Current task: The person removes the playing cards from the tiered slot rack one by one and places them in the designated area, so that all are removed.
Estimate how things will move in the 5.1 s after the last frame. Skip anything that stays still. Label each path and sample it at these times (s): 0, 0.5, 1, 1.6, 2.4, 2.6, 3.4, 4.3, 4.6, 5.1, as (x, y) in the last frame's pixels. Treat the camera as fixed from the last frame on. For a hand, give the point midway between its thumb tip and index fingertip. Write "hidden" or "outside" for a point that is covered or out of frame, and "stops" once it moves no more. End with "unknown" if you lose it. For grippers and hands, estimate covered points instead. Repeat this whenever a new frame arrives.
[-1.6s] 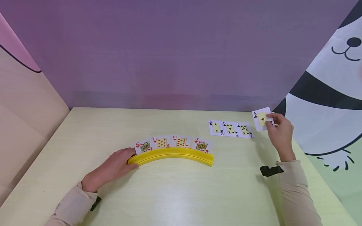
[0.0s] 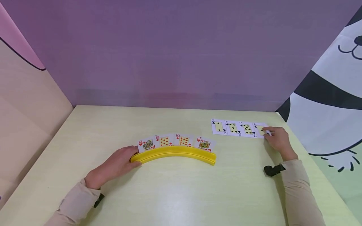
jack of hearts playing card: (205, 145) (205, 145) (205, 145) (205, 145) (204, 145) (205, 144) (220, 131) (221, 141) (225, 144) (225, 144)
right hand: (267, 131) (267, 131) (266, 126) (242, 125) (213, 148) (214, 147) (231, 129) (231, 133) (232, 137) (228, 140)

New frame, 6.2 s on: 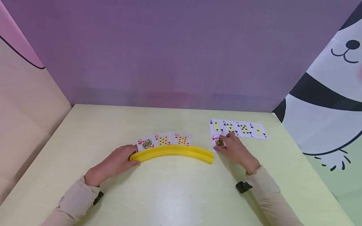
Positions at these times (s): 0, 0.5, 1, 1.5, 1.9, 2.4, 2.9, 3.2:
ten of diamonds playing card: (183, 140) (183, 140) (183, 140) (183, 140) (183, 140) (183, 142) (187, 141) (190, 140)
right hand: (223, 141) (223, 139) (220, 134) (205, 134) (193, 138) (194, 142) (197, 140) (201, 139)

